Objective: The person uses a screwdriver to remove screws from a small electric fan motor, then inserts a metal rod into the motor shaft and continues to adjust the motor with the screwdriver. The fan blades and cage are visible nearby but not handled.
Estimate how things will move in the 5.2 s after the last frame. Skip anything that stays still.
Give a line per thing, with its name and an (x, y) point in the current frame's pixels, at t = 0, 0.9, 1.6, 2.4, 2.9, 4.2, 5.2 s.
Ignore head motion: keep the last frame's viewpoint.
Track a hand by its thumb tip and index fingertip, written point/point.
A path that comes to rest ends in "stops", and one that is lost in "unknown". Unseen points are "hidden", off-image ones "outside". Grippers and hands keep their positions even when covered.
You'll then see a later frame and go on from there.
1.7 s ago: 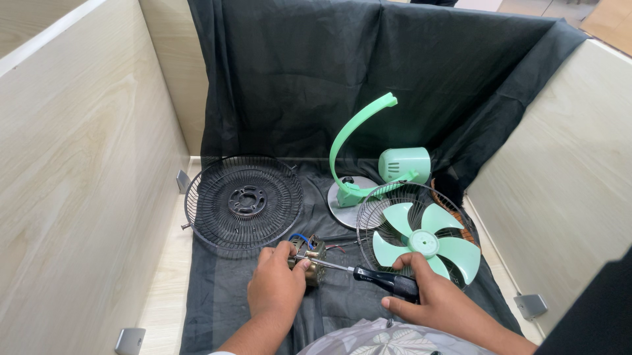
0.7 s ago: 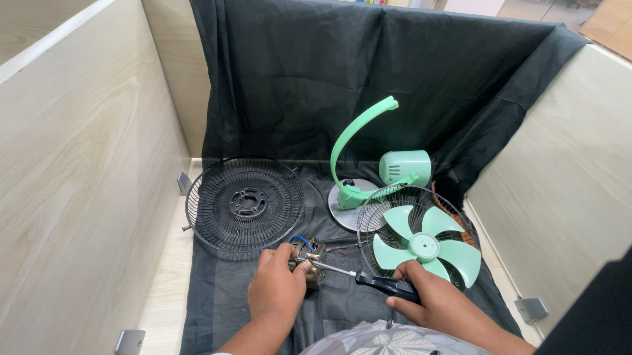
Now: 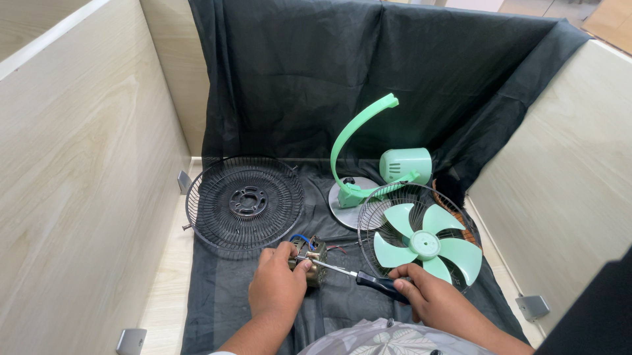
right hand: (395, 284)/(395, 284) (393, 278)/(394, 292) (393, 280)/(400, 287) (384, 291)/(393, 273) (385, 290)/(387, 281) (387, 306)/(394, 284) (389, 299)/(393, 284)

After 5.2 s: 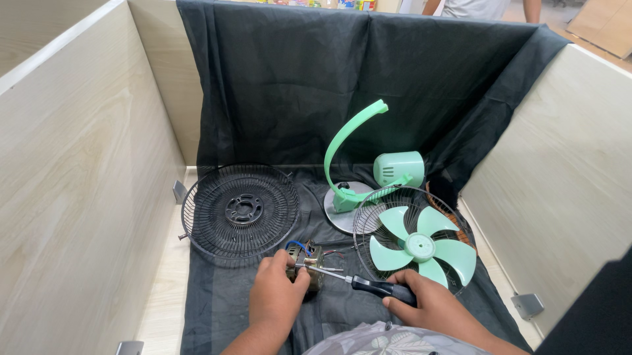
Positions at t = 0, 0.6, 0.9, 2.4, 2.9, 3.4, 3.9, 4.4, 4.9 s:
right hand: (386, 303)/(389, 287) (390, 307)/(392, 282) (387, 288)/(388, 287) (397, 267)/(395, 286) (399, 264)/(406, 288) (393, 271)/(394, 285) (385, 295)/(393, 287) (382, 287)/(386, 284) (390, 311)/(388, 281)

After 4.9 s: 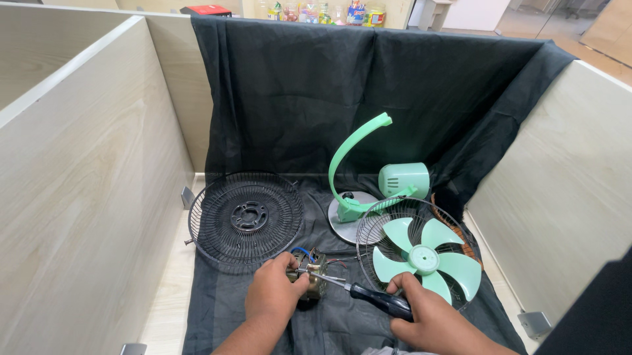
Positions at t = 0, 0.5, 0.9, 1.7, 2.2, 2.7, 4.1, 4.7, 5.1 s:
black-handled screwdriver: (358, 292) (362, 288) (364, 286) (365, 283) (363, 282) (364, 283) (364, 282) stops
right hand: (394, 322)/(392, 291) (390, 315)/(392, 273) (398, 289)/(398, 290) (407, 283)/(409, 295) (406, 277)/(399, 280) (402, 288)/(411, 311) (395, 298)/(405, 283) (403, 287)/(404, 286) (407, 277)/(413, 291)

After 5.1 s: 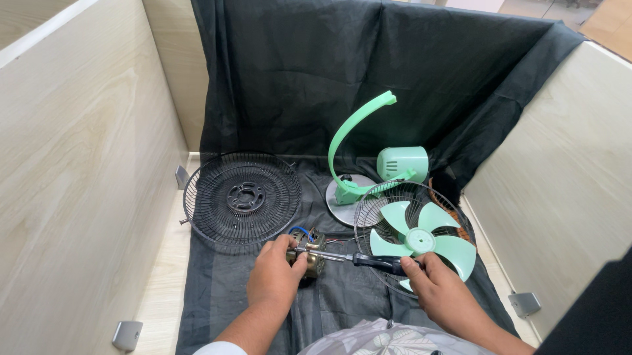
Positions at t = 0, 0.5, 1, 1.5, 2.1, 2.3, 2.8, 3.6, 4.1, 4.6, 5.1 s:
right hand: (403, 260)/(409, 273) (384, 283)/(397, 271) (391, 271)/(400, 295) (387, 279)/(397, 275) (385, 288)/(395, 270) (389, 275)/(393, 278) (385, 287)/(398, 266) (385, 287)/(397, 279) (381, 293)/(398, 260) (388, 274)/(404, 288) (386, 285)/(400, 267)

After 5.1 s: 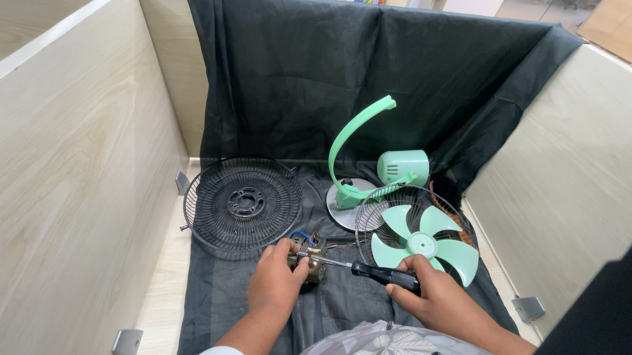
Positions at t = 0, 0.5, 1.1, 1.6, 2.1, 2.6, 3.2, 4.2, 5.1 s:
right hand: (387, 289)/(401, 271) (386, 288)/(401, 270) (386, 276)/(394, 284) (387, 288)/(404, 268) (383, 297)/(392, 279) (372, 291)/(363, 283) (372, 300)/(372, 282) (367, 294)/(369, 274) (365, 295)/(365, 287)

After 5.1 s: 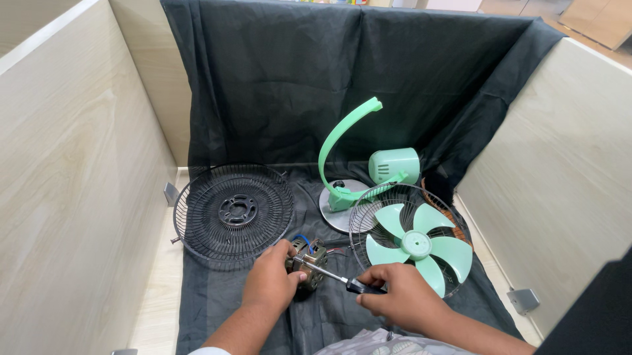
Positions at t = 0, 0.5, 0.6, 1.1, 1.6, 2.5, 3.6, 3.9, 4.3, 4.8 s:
black-handled screwdriver: (353, 285) (354, 284) (353, 285) (351, 289) (356, 280) (361, 287) (363, 286) (363, 287) (366, 282) (362, 289)
left hand: (303, 276)/(292, 254) (303, 275)/(293, 262) (301, 275)/(292, 260) (299, 280)/(289, 260) (319, 281)/(296, 243) (318, 280)/(305, 244) (319, 280)/(308, 248) (320, 280)/(309, 247) (319, 280)/(310, 247) (315, 284)/(306, 250)
right hand: (361, 300)/(362, 292) (359, 293)/(353, 285) (361, 293)/(355, 292) (363, 300)/(360, 290) (365, 291)/(362, 278) (369, 302)/(368, 290) (372, 293)/(370, 292) (371, 283)/(372, 297) (373, 295)/(375, 282) (366, 287)/(370, 299)

